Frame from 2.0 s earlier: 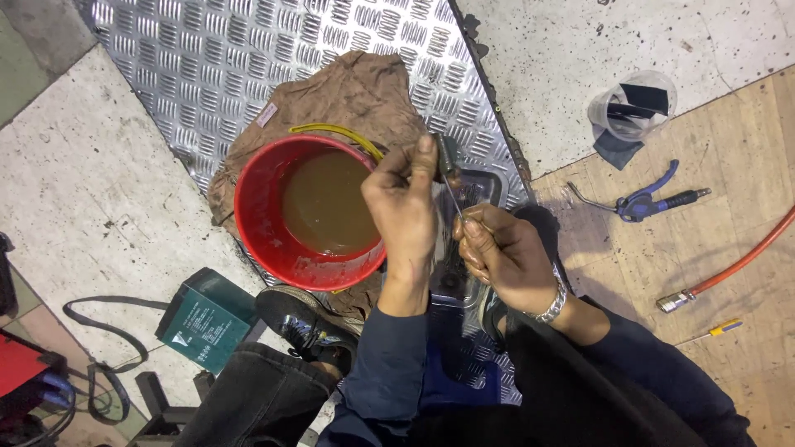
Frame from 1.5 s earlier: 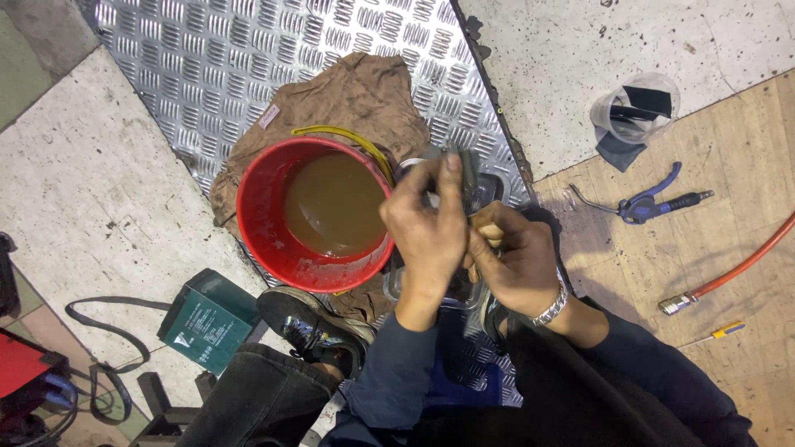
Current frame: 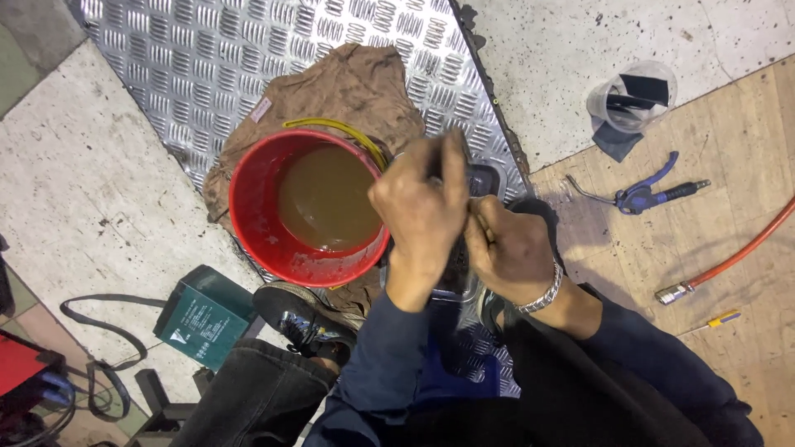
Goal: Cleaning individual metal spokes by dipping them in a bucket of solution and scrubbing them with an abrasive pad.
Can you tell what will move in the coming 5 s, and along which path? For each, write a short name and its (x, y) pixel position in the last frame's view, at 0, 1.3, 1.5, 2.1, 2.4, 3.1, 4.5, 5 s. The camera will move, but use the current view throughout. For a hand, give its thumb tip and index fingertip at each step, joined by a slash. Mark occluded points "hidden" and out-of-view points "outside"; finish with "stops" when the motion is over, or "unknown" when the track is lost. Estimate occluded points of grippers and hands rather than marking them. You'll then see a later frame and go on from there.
dark green abrasive pad: (457, 144) (464, 166) (465, 161) (458, 144) (458, 143) (451, 142) (460, 140) (468, 159)
thin metal spoke: (471, 209) hidden hidden (460, 201) (459, 198) (453, 198) (455, 189) (468, 195)
left hand: (452, 139)/(453, 150) (454, 151)/(456, 164) (456, 149)/(456, 163) (445, 133)/(448, 146) (442, 131)/(445, 147) (432, 126)/(440, 143) (448, 128)/(455, 137) (455, 145)/(459, 159)
right hand: (472, 206)/(475, 235) (474, 211)/(468, 225) (476, 214)/(465, 227) (469, 213)/(459, 234) (467, 213)/(458, 233) (461, 214)/(453, 232) (464, 210)/(453, 243) (472, 206)/(456, 232)

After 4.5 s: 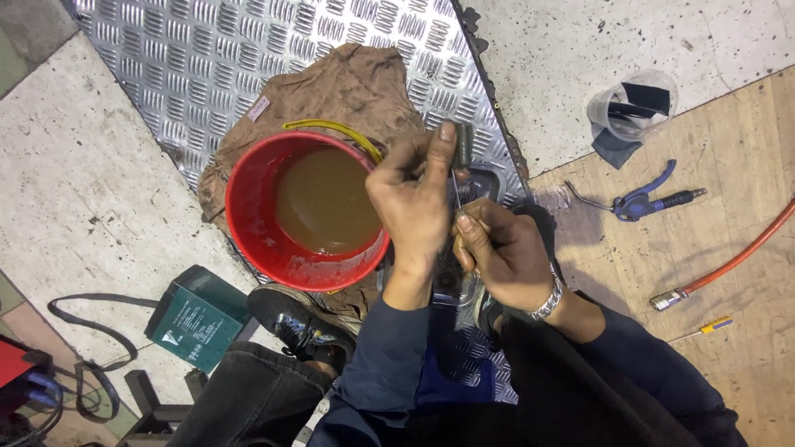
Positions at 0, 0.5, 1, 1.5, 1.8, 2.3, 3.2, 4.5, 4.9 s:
dark green abrasive pad: (462, 144) (469, 163) (463, 147) (466, 152) (470, 164) (465, 142) (387, 263) (255, 263) (297, 267)
thin metal spoke: (456, 192) (468, 199) (459, 208) (459, 204) (459, 202) (458, 199) (484, 177) (319, 216) (294, 242)
left hand: (451, 132)/(457, 141) (458, 149)/(461, 163) (450, 136)/(452, 153) (460, 140)/(461, 154) (460, 150)/(460, 160) (459, 130)/(462, 142) (407, 253)/(399, 257) (259, 266)/(255, 242) (291, 273)/(293, 257)
right hand: (464, 213)/(452, 246) (472, 210)/(455, 235) (461, 222)/(452, 253) (455, 220)/(461, 243) (459, 213)/(459, 239) (460, 213)/(449, 239) (564, 100)/(566, 118) (351, 233)/(351, 207) (341, 285)/(346, 257)

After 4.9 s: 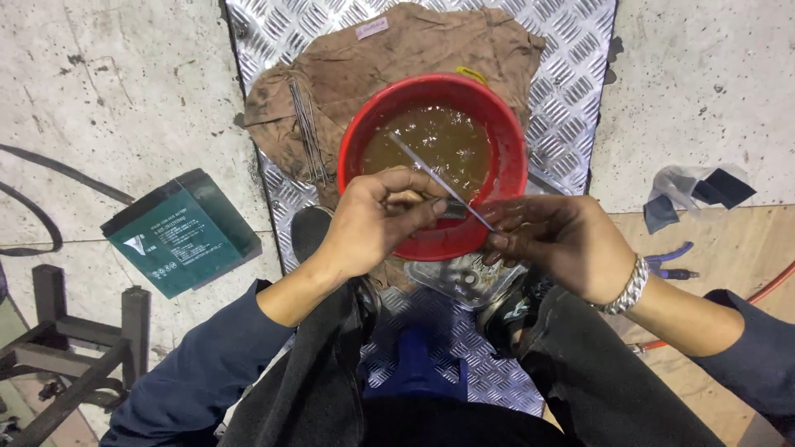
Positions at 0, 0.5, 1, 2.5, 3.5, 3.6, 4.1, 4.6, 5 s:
dark green abrasive pad: (445, 209) (459, 210) (426, 156) (365, 177) (359, 196) stops
thin metal spoke: (441, 183) (446, 180) (429, 149) (383, 134) (363, 155) (362, 153) stops
left hand: (438, 212)/(441, 197) (451, 207)/(452, 198) (416, 151)/(415, 134) (360, 186)/(357, 159) (353, 204)/(352, 197) (365, 208)/(356, 194) (376, 203)/(351, 189) (368, 186)/(361, 181) (370, 193)/(361, 180)
right hand: (494, 243)/(490, 217) (489, 255)/(485, 246) (482, 233)/(465, 221) (430, 227)/(413, 201) (389, 210)/(389, 212) (389, 209)/(388, 210) (385, 205)/(381, 208) stops

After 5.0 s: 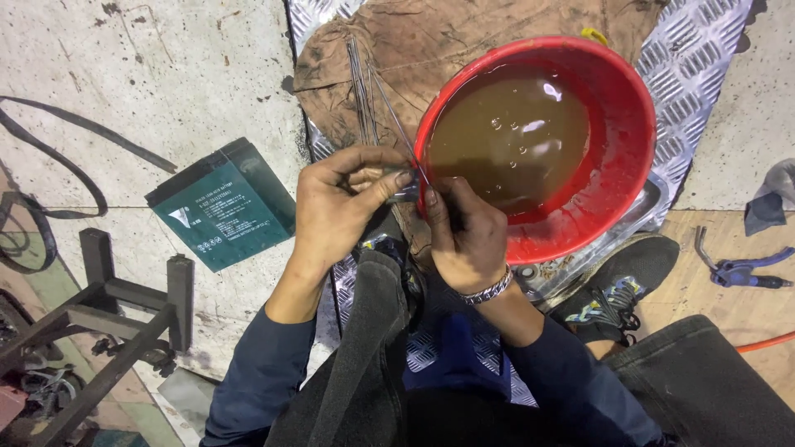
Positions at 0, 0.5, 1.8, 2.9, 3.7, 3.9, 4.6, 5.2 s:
dark green abrasive pad: (402, 185) (396, 165) (392, 172) (378, 143) (374, 157) (390, 170) (382, 156) (383, 149)
left hand: (413, 179)/(402, 163) (390, 157)/(394, 158) (417, 172)/(399, 163) (409, 140)/(380, 140) (415, 155)/(386, 157) (426, 174)/(400, 175) (411, 151)/(384, 160) (405, 143)/(379, 148)
right hand: (429, 191)/(420, 196) (424, 191)/(422, 202) (428, 191)/(419, 202) (436, 186)/(431, 210) (427, 192)/(424, 195) (425, 191)/(425, 196) (426, 189)/(426, 197) (427, 186)/(422, 190)

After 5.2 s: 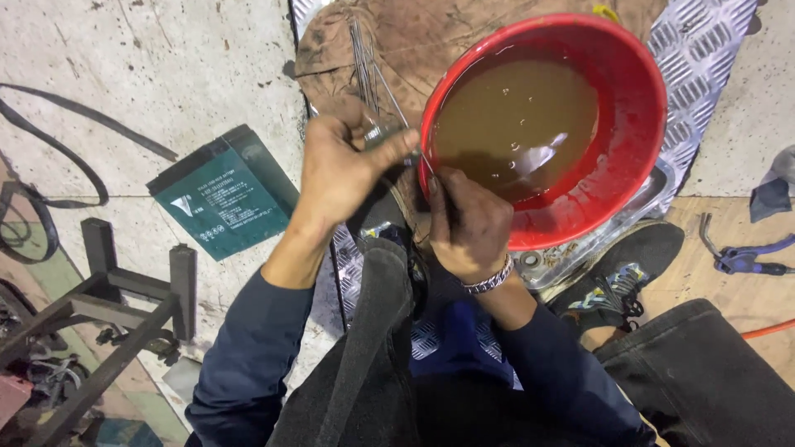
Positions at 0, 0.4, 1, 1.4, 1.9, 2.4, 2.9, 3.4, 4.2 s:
dark green abrasive pad: (386, 139) (395, 155) (391, 147) (381, 127) (385, 136) (383, 136) (396, 148) stops
left hand: (408, 133)/(382, 138) (424, 155)/(401, 160) (421, 151)/(391, 153) (414, 124)/(387, 130) (404, 128)/(377, 135) (399, 134)/(377, 137) (423, 154)/(400, 153) (424, 151)/(400, 150) (423, 146)/(394, 153)

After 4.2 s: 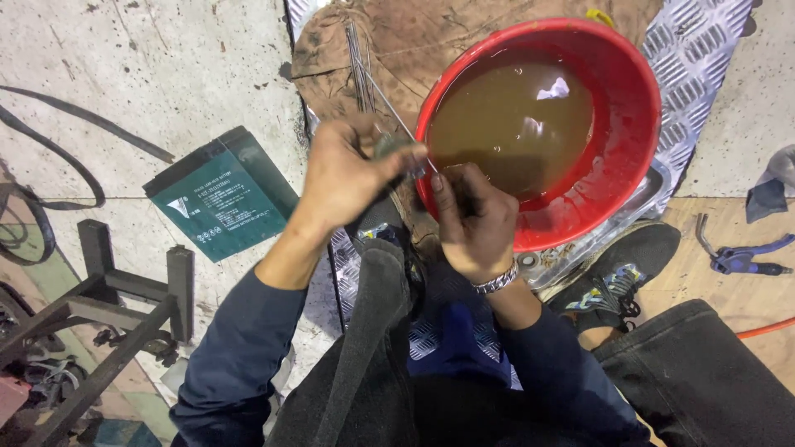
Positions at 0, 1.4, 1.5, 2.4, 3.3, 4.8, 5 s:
dark green abrasive pad: (394, 150) (289, 76) (277, 84) (253, 109) (408, 181) (468, 155) (457, 147)
thin metal spoke: (400, 120) (533, 113) (513, 114) hidden hidden hidden hidden
thin metal spoke: hidden hidden hidden hidden hidden (544, 74) (562, 66)
left hand: (418, 150)/(389, 157) (304, 60)/(292, 87) (286, 70)/(274, 100) (266, 96)/(258, 115) (452, 195)/(429, 171) (478, 160)/(483, 138) (467, 152)/(475, 132)
right hand: (437, 176)/(433, 192) (537, 190)/(544, 181) (532, 172)/(543, 160) (407, 230)/(411, 213) (559, 217)/(567, 213) (524, 156)/(545, 129) (539, 162)/(562, 138)

